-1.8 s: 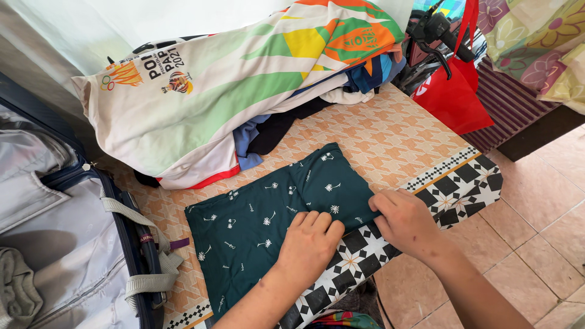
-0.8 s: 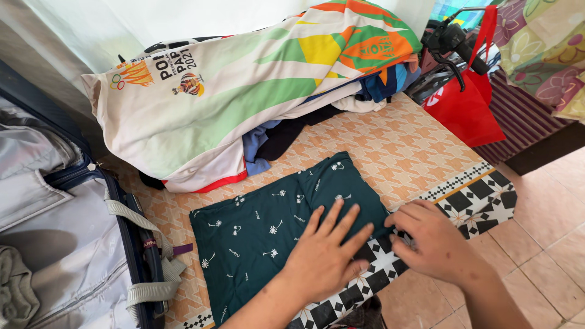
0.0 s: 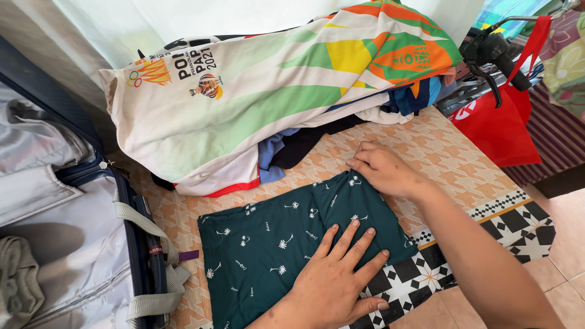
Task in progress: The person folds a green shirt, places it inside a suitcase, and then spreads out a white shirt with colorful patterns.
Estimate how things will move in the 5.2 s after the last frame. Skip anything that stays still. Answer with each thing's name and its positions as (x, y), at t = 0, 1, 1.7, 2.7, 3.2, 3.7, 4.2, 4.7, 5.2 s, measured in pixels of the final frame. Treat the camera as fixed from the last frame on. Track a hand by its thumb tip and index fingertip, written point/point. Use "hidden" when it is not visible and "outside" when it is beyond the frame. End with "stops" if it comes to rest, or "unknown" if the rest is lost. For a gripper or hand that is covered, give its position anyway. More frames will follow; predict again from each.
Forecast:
dark green shirt with white palm print: (294, 245) (305, 242) (307, 243) (308, 244) (302, 244) stops
left hand: (387, 307)/(385, 255) (328, 188)/(324, 182) (325, 182)/(322, 179) (327, 183)/(319, 177) (327, 182)/(318, 180) (326, 183)/(317, 181) (322, 184)/(318, 179) (295, 241)/(277, 211) (295, 243)/(277, 212)
right hand: (351, 165)/(354, 170) (344, 182)/(340, 166) (338, 184)/(343, 182) (339, 187)/(341, 176) (333, 256)/(348, 194) (320, 241)/(335, 180) (319, 250)/(334, 181) (362, 204)/(379, 168) (364, 211)/(371, 170)

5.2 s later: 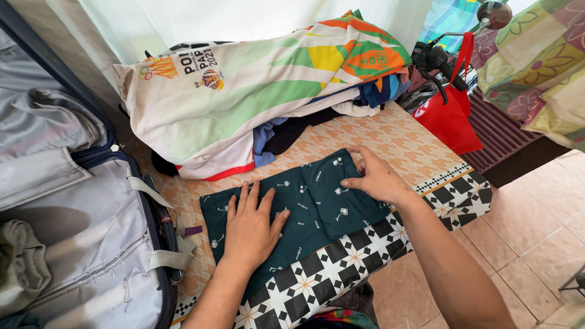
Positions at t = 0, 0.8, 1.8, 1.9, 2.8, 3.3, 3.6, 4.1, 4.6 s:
dark green shirt with white palm print: (292, 218) (305, 212) (274, 221) (272, 223) (274, 221) stops
left hand: (287, 212)/(270, 188) (273, 198)/(270, 191) (265, 191)/(247, 172) (258, 189)/(243, 172) (260, 177)/(250, 170) (260, 171)/(253, 169) (269, 174)/(260, 165) (305, 168)/(297, 162) (299, 157)/(291, 156)
right hand: (344, 185)/(349, 153) (360, 183)/(351, 138) (288, 249)/(285, 198) (289, 256)/(282, 207) (295, 265)/(276, 259) (295, 275)/(282, 271) (295, 271)/(283, 261) (333, 242)/(329, 230) (339, 242)/(337, 235)

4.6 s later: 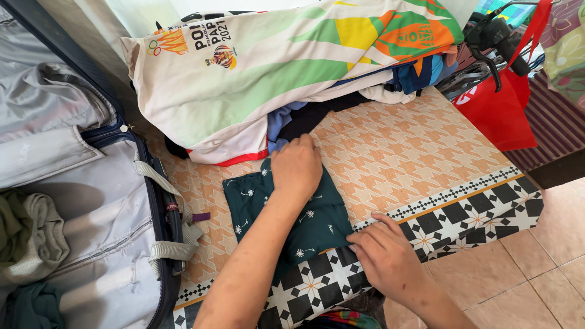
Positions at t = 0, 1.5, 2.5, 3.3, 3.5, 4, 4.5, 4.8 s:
left hand: (316, 148)/(308, 147) (306, 263)/(309, 252) (313, 272)/(310, 257) (339, 256)/(341, 218) stops
right hand: (354, 247)/(351, 239) (342, 241)/(337, 235) (355, 248)/(353, 234) (259, 183)/(259, 166) (260, 182)/(266, 170) (259, 178)/(262, 169) (260, 175)/(269, 172) (268, 183)/(274, 166)

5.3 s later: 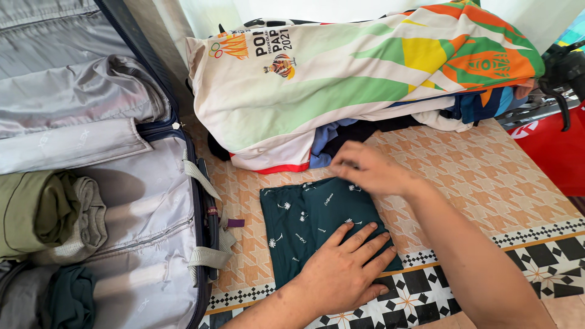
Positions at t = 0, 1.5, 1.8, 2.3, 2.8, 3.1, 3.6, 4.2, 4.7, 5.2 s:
dark green shirt with white palm print: (326, 231) (327, 233) (329, 233) (335, 242) (325, 236) stops
left hand: (386, 293)/(392, 249) (389, 294)/(393, 250) (389, 296)/(394, 252) (323, 207)/(326, 192) (310, 198)/(306, 181) (310, 201)/(309, 187) (311, 197)/(307, 182) (309, 197)/(302, 178) (312, 199)/(304, 178) (314, 199)/(304, 179)
right hand: (334, 172)/(335, 169) (350, 185)/(353, 190) (353, 178)/(362, 185) (342, 189)/(342, 169) (309, 260)/(312, 192) (326, 233)/(331, 204) (318, 243)/(326, 190) (313, 240)/(307, 203) (319, 249)/(314, 207) (350, 276)/(326, 236)

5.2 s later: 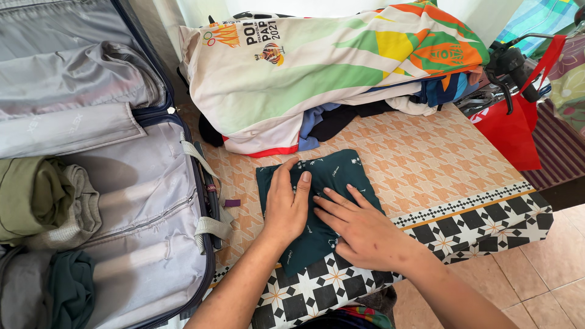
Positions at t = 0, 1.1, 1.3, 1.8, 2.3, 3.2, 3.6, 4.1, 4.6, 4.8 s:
dark green shirt with white palm print: (316, 207) (321, 204) (320, 205) (322, 204) (322, 205) (313, 211) (314, 211) (328, 207) (357, 199) (361, 196)
left hand: (305, 174)/(294, 159) (341, 201)/(334, 170) (351, 212)/(346, 180) (359, 228)/(348, 184) (359, 233)/(346, 183) (276, 171)/(289, 173) (272, 169)/(280, 157) (249, 170)/(263, 149) (250, 171)/(269, 152) (265, 165)/(285, 151)
right hand: (340, 242)/(317, 209) (360, 246)/(356, 230) (374, 241)/(370, 233) (386, 239)/(387, 221) (393, 239)/(389, 228) (301, 198)/(317, 150) (315, 184)/(327, 148) (352, 193)/(358, 149) (387, 181)/(389, 142) (374, 176)/(376, 132)

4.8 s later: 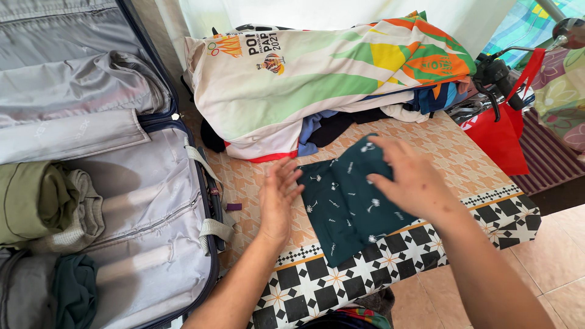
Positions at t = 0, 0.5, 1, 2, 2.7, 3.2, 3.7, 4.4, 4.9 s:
dark green shirt with white palm print: (358, 198) (319, 212) (316, 209) (318, 208) (320, 211) (320, 213) (322, 213) (315, 208) (314, 210)
left hand: (267, 170)/(285, 157) (301, 176)/(296, 173) (299, 184)/(275, 162) (297, 186)/(287, 173) (343, 199)/(344, 189) (342, 200)/(341, 194) (352, 212)/(352, 199) (358, 222)/(356, 204) (359, 250)/(361, 222)
right hand: (370, 179)/(371, 137) (317, 233)/(319, 198) (325, 268)/(316, 203) (318, 277)/(308, 264) (363, 243)/(358, 232) (369, 251)/(370, 246) (367, 254)/(371, 243) (351, 255)/(360, 243) (295, 174)/(292, 160)

